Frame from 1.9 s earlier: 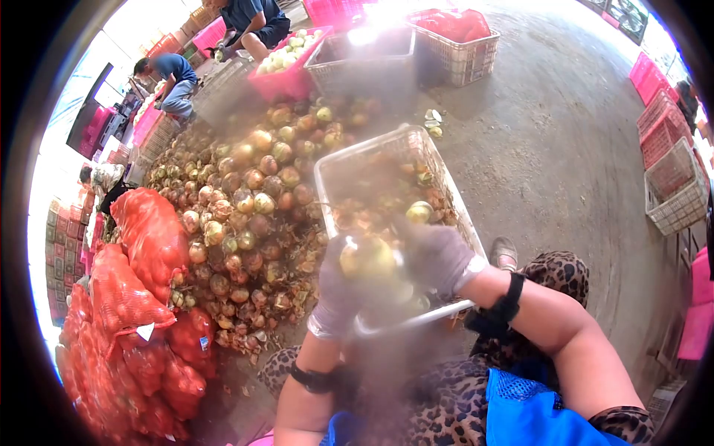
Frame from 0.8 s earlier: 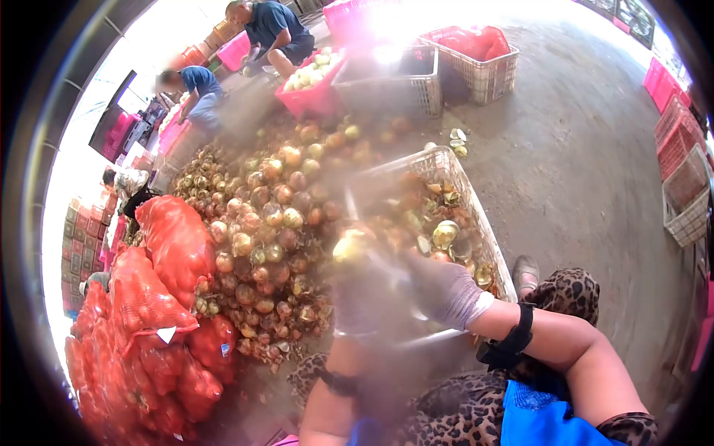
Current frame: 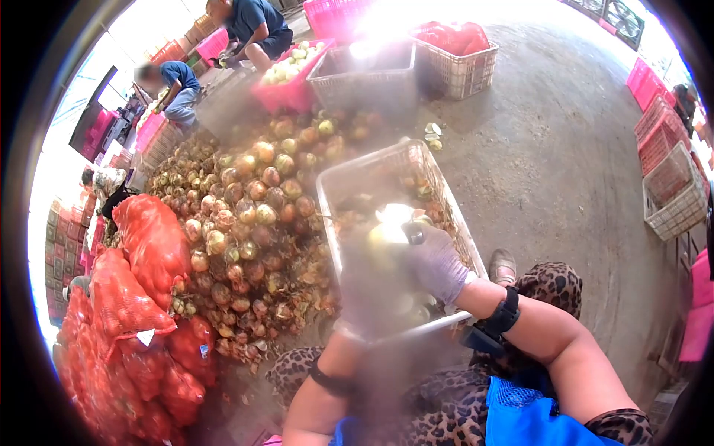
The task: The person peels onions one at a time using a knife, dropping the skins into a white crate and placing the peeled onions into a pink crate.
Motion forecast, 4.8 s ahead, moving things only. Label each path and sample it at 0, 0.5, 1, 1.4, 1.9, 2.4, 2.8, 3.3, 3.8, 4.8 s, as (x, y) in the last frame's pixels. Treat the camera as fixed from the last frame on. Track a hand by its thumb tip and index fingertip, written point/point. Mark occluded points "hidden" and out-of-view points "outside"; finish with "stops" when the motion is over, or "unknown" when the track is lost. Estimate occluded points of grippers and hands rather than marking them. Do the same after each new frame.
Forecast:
small paring knife: (414, 234) (420, 239) (420, 232) (392, 276) (391, 272) (385, 273) (387, 260) (399, 266) (388, 266) (397, 246)
pale yellow onion: (387, 241) (392, 263) (387, 250) (351, 253) (364, 262) (359, 261) (352, 268) (377, 280) (376, 274) (365, 260)
left hand: (421, 267)/(382, 226) (396, 292)/(386, 247) (389, 283)/(371, 230) (375, 280)/(335, 233) (368, 283)/(352, 242) (397, 294)/(359, 238) (358, 274)/(362, 245) (384, 298)/(381, 255) (384, 294)/(371, 246) (380, 278)/(369, 238)
right hand: (392, 246)/(394, 240) (405, 267)/(397, 258) (397, 246)/(396, 245) (393, 288)/(397, 285) (396, 284)/(404, 283) (393, 302)/(394, 303) (384, 283)/(377, 245) (384, 292)/(372, 261) (380, 287)/(370, 257) (386, 278)/(372, 237)

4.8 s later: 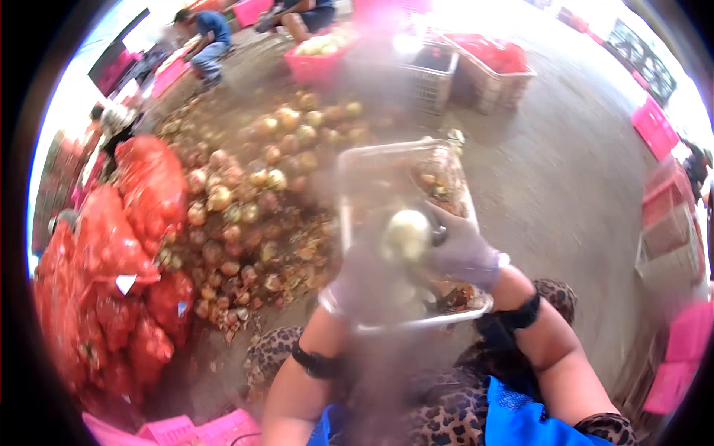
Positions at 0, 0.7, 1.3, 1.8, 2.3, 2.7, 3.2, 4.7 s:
small paring knife: (436, 230) (421, 238) (412, 242) hidden hidden hidden (434, 214) (399, 267)
pale yellow onion: (407, 235) outside hidden hidden hidden hidden hidden hidden
large brown-skinned onion: hidden hidden hidden hidden (207, 300) (344, 265) (359, 222) (353, 259)
left hand: (421, 256)/(413, 215) outside (236, 311)/(239, 308) (279, 248)/(278, 251) (190, 272)/(202, 279) (334, 265)/(330, 224) (352, 246)/(354, 190) (321, 254)/(369, 239)
right hand: (422, 258)/(412, 216) (414, 269)/(419, 268) (412, 248)/(408, 240) (435, 252)/(426, 244) (348, 309)/(323, 281) (382, 245)/(371, 238) (415, 232)/(409, 211) (418, 262)/(417, 256)

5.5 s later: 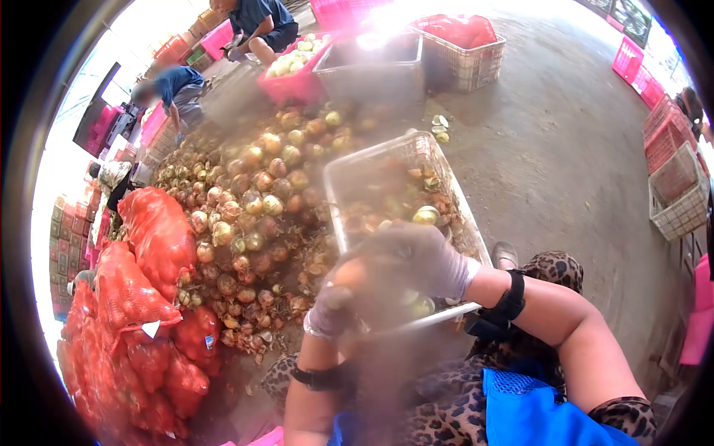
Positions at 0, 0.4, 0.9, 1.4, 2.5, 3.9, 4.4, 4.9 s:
small paring knife: hidden hidden (404, 232) (372, 268) hidden (413, 212) (431, 209) (439, 202)
large brown-skinned onion: (359, 279) (372, 269) (365, 250) (369, 251) (332, 242) (387, 236) (401, 229) (393, 238)
left hand: (342, 292)/(384, 256) (367, 285)/(367, 246) (342, 276)/(337, 216) (391, 274)/(356, 226) (346, 262)/(327, 221) (402, 260)/(367, 207) (410, 252)/(383, 211) (352, 255)/(387, 230)
right hand: (380, 271)/(375, 253) (401, 244)/(392, 230) (388, 270)/(383, 227) (399, 286)/(399, 235) (398, 286)/(383, 279) (399, 226)/(393, 221) (409, 236)/(407, 214) (407, 257)/(407, 205)

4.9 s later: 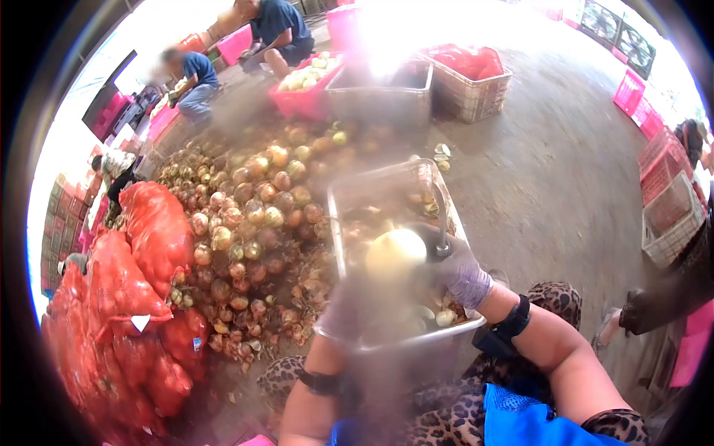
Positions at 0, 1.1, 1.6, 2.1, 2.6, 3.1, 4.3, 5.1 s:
small paring knife: (442, 225) hidden hidden hidden (401, 268) (394, 252) (329, 250) hidden
large brown-skinned onion: (397, 255) (396, 305) (177, 419) hidden hidden hidden hidden hidden
large orange-skinned onion: hidden hidden hidden hidden hidden hidden (290, 278) (328, 256)
left hand: (360, 268)/(391, 249) (404, 321)/(394, 277) (185, 439)/(174, 403) outside (277, 301)/(271, 297) (266, 275)/(262, 270) (267, 280)/(286, 243) (353, 277)/(311, 231)
right hand: (409, 274)/(412, 226) (405, 265)/(401, 240) (411, 280)/(405, 267) (414, 292)/(415, 286) (409, 276)/(399, 261) (397, 258)/(391, 248) (326, 285)/(312, 255) (394, 300)/(391, 297)

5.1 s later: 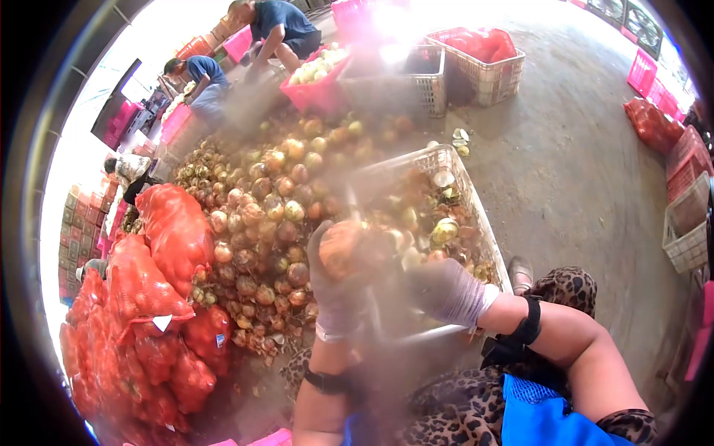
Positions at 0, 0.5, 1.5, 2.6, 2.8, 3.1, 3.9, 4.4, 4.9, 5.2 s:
large orange-skinned onion: (348, 250) (350, 255) (357, 252) (363, 272) (365, 286) (362, 290) (397, 278) (381, 273) (398, 256) (401, 258)
left hand: (374, 271)/(329, 224) (382, 278)/(326, 231) (396, 276)/(326, 228) (354, 277)/(359, 252) (327, 274)/(371, 266) (334, 289)/(362, 268) (364, 269)/(397, 257) (328, 279)/(378, 240) (395, 263)/(408, 232) (409, 270)/(391, 231)
right hand: (417, 292)/(413, 289) (411, 288)/(413, 284) (423, 293)/(426, 289) (433, 285)/(431, 266) (426, 281)/(426, 269) (408, 309)/(405, 300) (421, 267)/(421, 252) (432, 249)/(437, 250) (424, 285)/(429, 228) (430, 297)/(435, 234)

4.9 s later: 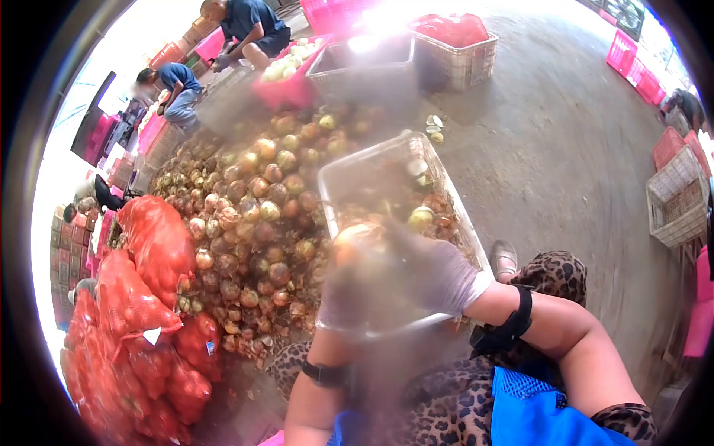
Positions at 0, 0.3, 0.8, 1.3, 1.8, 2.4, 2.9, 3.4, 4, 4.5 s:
small paring knife: hidden (372, 262) (400, 264) (408, 243) (398, 263) (376, 252) (401, 262) hidden hidden (376, 231)
large orange-skinned onion: (361, 251) (365, 253) (367, 261) (369, 249) (364, 250) (347, 246) (360, 238) (366, 243) (384, 252) (363, 245)
left hand: (356, 260)/(372, 225) (373, 265)/(355, 225) (364, 288)/(361, 239) (328, 240)/(364, 226) (323, 233)/(360, 223) (307, 235)/(348, 217) (321, 236)/(360, 220) (329, 236)/(375, 224) (363, 245)/(376, 220) (394, 256)/(390, 240)
right hand: (393, 279)/(394, 219) (401, 291)/(401, 225) (424, 260)/(411, 229) (398, 259)/(395, 237) (408, 280)/(408, 272) (406, 256)/(393, 212) (409, 257)/(398, 231) (413, 220)/(403, 222) (414, 264)/(400, 237) (405, 261)/(399, 238)

